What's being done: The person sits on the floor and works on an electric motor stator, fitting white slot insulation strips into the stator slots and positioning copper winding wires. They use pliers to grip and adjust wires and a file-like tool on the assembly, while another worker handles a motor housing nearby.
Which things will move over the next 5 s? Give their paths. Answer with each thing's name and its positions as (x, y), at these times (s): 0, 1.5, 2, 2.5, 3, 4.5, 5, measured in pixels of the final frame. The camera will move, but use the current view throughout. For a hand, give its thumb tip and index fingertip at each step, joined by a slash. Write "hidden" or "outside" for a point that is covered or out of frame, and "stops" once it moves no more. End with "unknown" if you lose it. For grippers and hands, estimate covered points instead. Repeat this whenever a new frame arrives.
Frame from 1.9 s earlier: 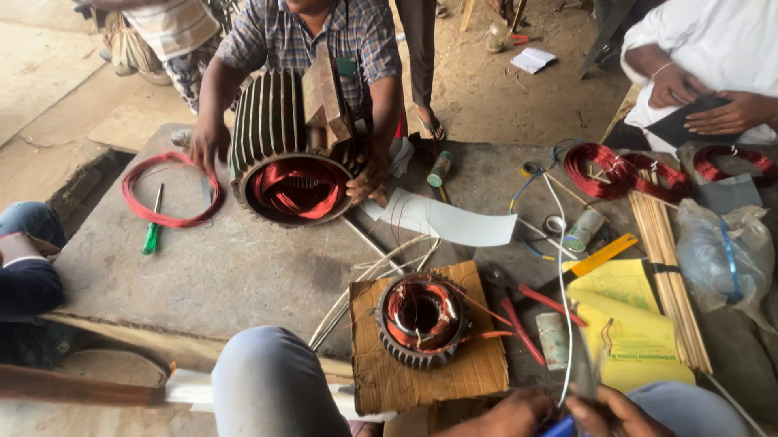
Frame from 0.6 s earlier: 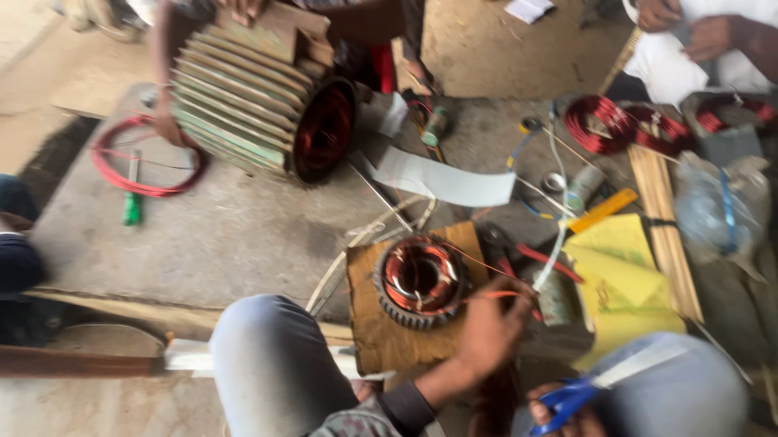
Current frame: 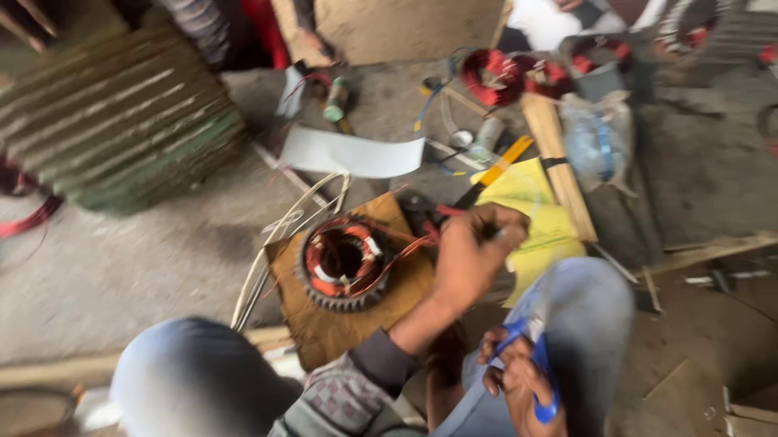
blue-handled scissors: (535, 334) (542, 274) (487, 249) (402, 229) (402, 229) hidden hidden
long white insulation sleeve: hidden (509, 155) (456, 185) stops
short white insulation sleeve: hidden hidden hidden (596, 228) (531, 272) (457, 234) (463, 239)
left hand: (521, 236)/(521, 233) (515, 225)/(516, 226) (466, 202)/(476, 199) (482, 225)/(492, 219) (510, 299)/(519, 281) (398, 211)/(407, 195) (409, 225)/(418, 207)
right hand: (520, 363)/(494, 341) (524, 295)/(515, 309) (483, 267)/(498, 233) (580, 264)/(554, 270) (556, 292)/(540, 294) (506, 292)/(515, 249) (517, 270)/(512, 248)

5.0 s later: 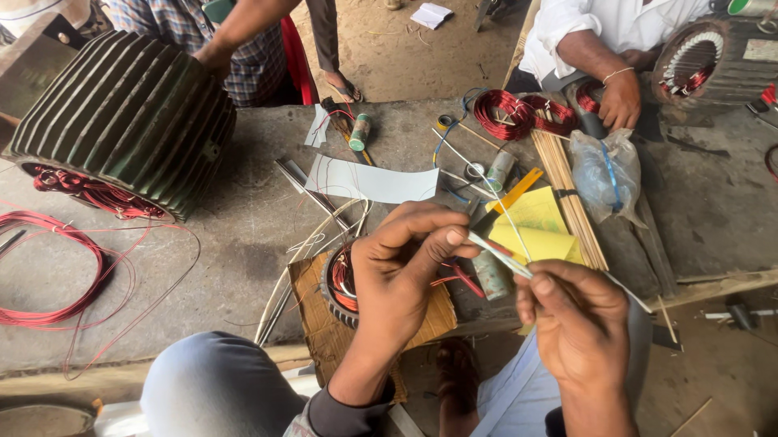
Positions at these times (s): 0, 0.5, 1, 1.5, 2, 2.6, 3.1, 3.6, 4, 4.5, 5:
blue-handled scissors: hidden hidden (444, 238) (467, 236) (552, 337) (465, 315) (460, 300) (502, 277) (515, 241) (466, 208) (466, 208)
short white insulation sleeve: (500, 254) (530, 275) (412, 213) (375, 189) (410, 173) (447, 195) (448, 197) (482, 230) (373, 177) (425, 259) (381, 299)
short white insulation sleeve: (497, 257) (451, 234) (410, 212) (372, 189) (407, 173) (445, 195) (445, 197) (403, 186) (368, 177) (422, 259) (377, 297)
left hand: (456, 238)/(464, 222) (497, 292)/(506, 268) (410, 201)/(425, 193) (374, 188)/(383, 178) (410, 193)/(413, 171) (442, 214)/(440, 196) (442, 221)/(442, 202) (456, 251)/(471, 231) (384, 196)/(386, 184) (417, 284)/(418, 280) (387, 306)/(381, 294)
right hand: (547, 285)/(542, 265) (554, 289)/(566, 270) (447, 244)/(452, 238) (461, 225)/(463, 232) (504, 387)/(497, 345) (471, 374)/(426, 348) (448, 351)/(426, 337) (497, 307)/(481, 316) (504, 264)/(524, 269) (503, 280)/(502, 273) (415, 297)/(412, 288)

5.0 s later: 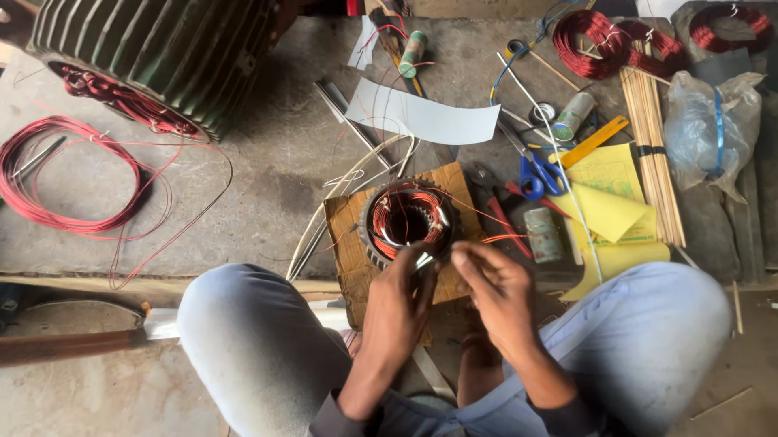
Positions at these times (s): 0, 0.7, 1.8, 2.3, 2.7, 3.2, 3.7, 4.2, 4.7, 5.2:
short white insulation sleeve: (425, 261) (389, 264) (354, 263) (354, 270) (306, 254) (348, 283) (389, 294) (424, 321) (506, 266) (578, 223)
short white insulation sleeve: (422, 259) (385, 264) (351, 264) (351, 271) (303, 255) (328, 291) (399, 297) (393, 315) hidden hidden
left hand: (432, 270)/(426, 255) (395, 265)/(395, 252) (367, 255)/(370, 251) (377, 260)/(375, 245) (306, 246)/(336, 246) (270, 286)/(346, 240) (339, 268)/(376, 265) (370, 267)/(379, 258) (400, 261)/(399, 245) (440, 224)/(443, 210)
right hand: (463, 261)/(460, 250) (623, 253)/(641, 231) (501, 243)/(505, 222) (419, 255)/(415, 253) (499, 304)/(502, 294) (372, 312)/(374, 291) (417, 315)/(420, 303) (441, 334)/(446, 326) (493, 287)/(491, 278) (540, 234)/(534, 222)

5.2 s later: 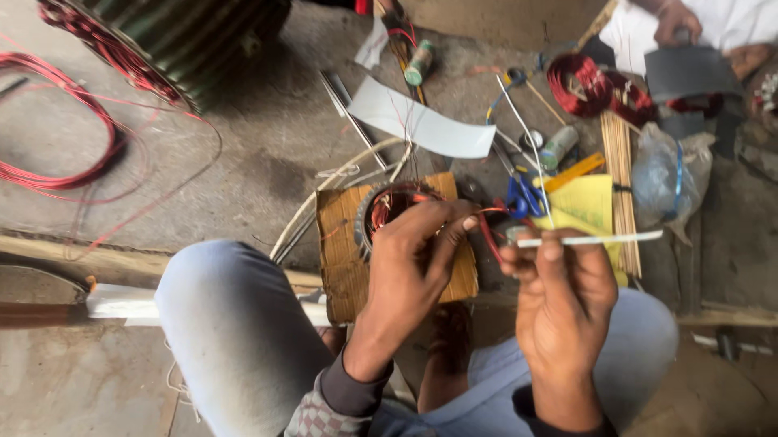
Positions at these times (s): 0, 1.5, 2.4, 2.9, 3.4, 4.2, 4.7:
short white insulation sleeve: (590, 239) (533, 214) (489, 213) (406, 247) (406, 263) (410, 261) hidden
left hand: (466, 224)/(472, 211) (445, 252)/(453, 244) (420, 271)/(417, 244) (375, 265)/(375, 233) (355, 235)/(344, 220) (328, 223)/(333, 227) (345, 179)/(336, 167)
right hand: (553, 245)/(547, 234) (486, 230)/(483, 220) (431, 231)/(434, 232) (389, 263)/(396, 257) (391, 271)/(396, 263) (433, 272)/(462, 209) (381, 274)/(440, 208)

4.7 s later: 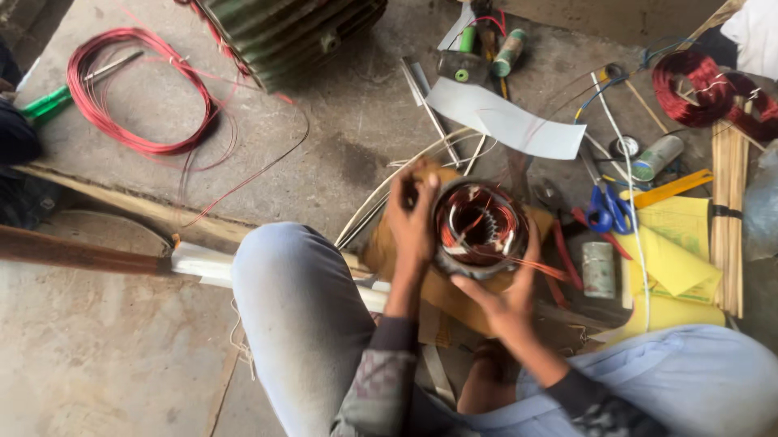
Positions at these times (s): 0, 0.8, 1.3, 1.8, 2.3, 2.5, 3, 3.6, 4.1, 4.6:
short white insulation sleeve: hidden hidden hidden hidden (565, 374) (570, 370) (558, 344) (663, 361) (684, 298) (685, 287)
small stator with copper windings: (479, 228) (463, 229) stops
brown cardboard piece: (459, 249) (443, 244) stops
left hand: (431, 179)/(421, 166) (398, 250)/(401, 249) (483, 318)/(490, 311) (550, 379)/(559, 371) (557, 274)/(558, 255) (580, 288)/(586, 269) (615, 283)/(611, 277) (564, 284)/(608, 258) (571, 282)/(589, 269) (560, 291)/(591, 272)
right hand: (455, 281)/(526, 220) (522, 257)/(523, 243) (666, 390)/(675, 372) (531, 406)/(529, 398) (555, 388)/(546, 376) (557, 384)/(549, 371) (542, 358)/(528, 346) (635, 347)/(632, 325) (645, 276)/(636, 263) (639, 278)/(627, 269)

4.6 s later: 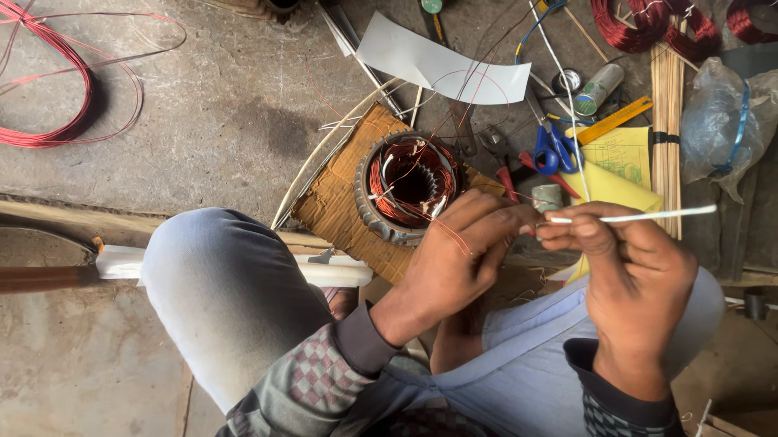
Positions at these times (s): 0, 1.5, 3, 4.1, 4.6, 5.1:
short white insulation sleeve: (632, 217) (606, 204) (478, 194) (482, 209) stops
left hand: (505, 241)/(535, 216) (515, 246)/(521, 226) (457, 198)/(465, 155) (503, 252)/(510, 228) (416, 248)/(412, 241) (404, 242)/(412, 234)
right hand: (585, 215)/(573, 206) (564, 221)/(555, 214) (473, 193)/(481, 178) (510, 229)/(512, 199) (534, 156)/(546, 137) (533, 164)/(555, 131)

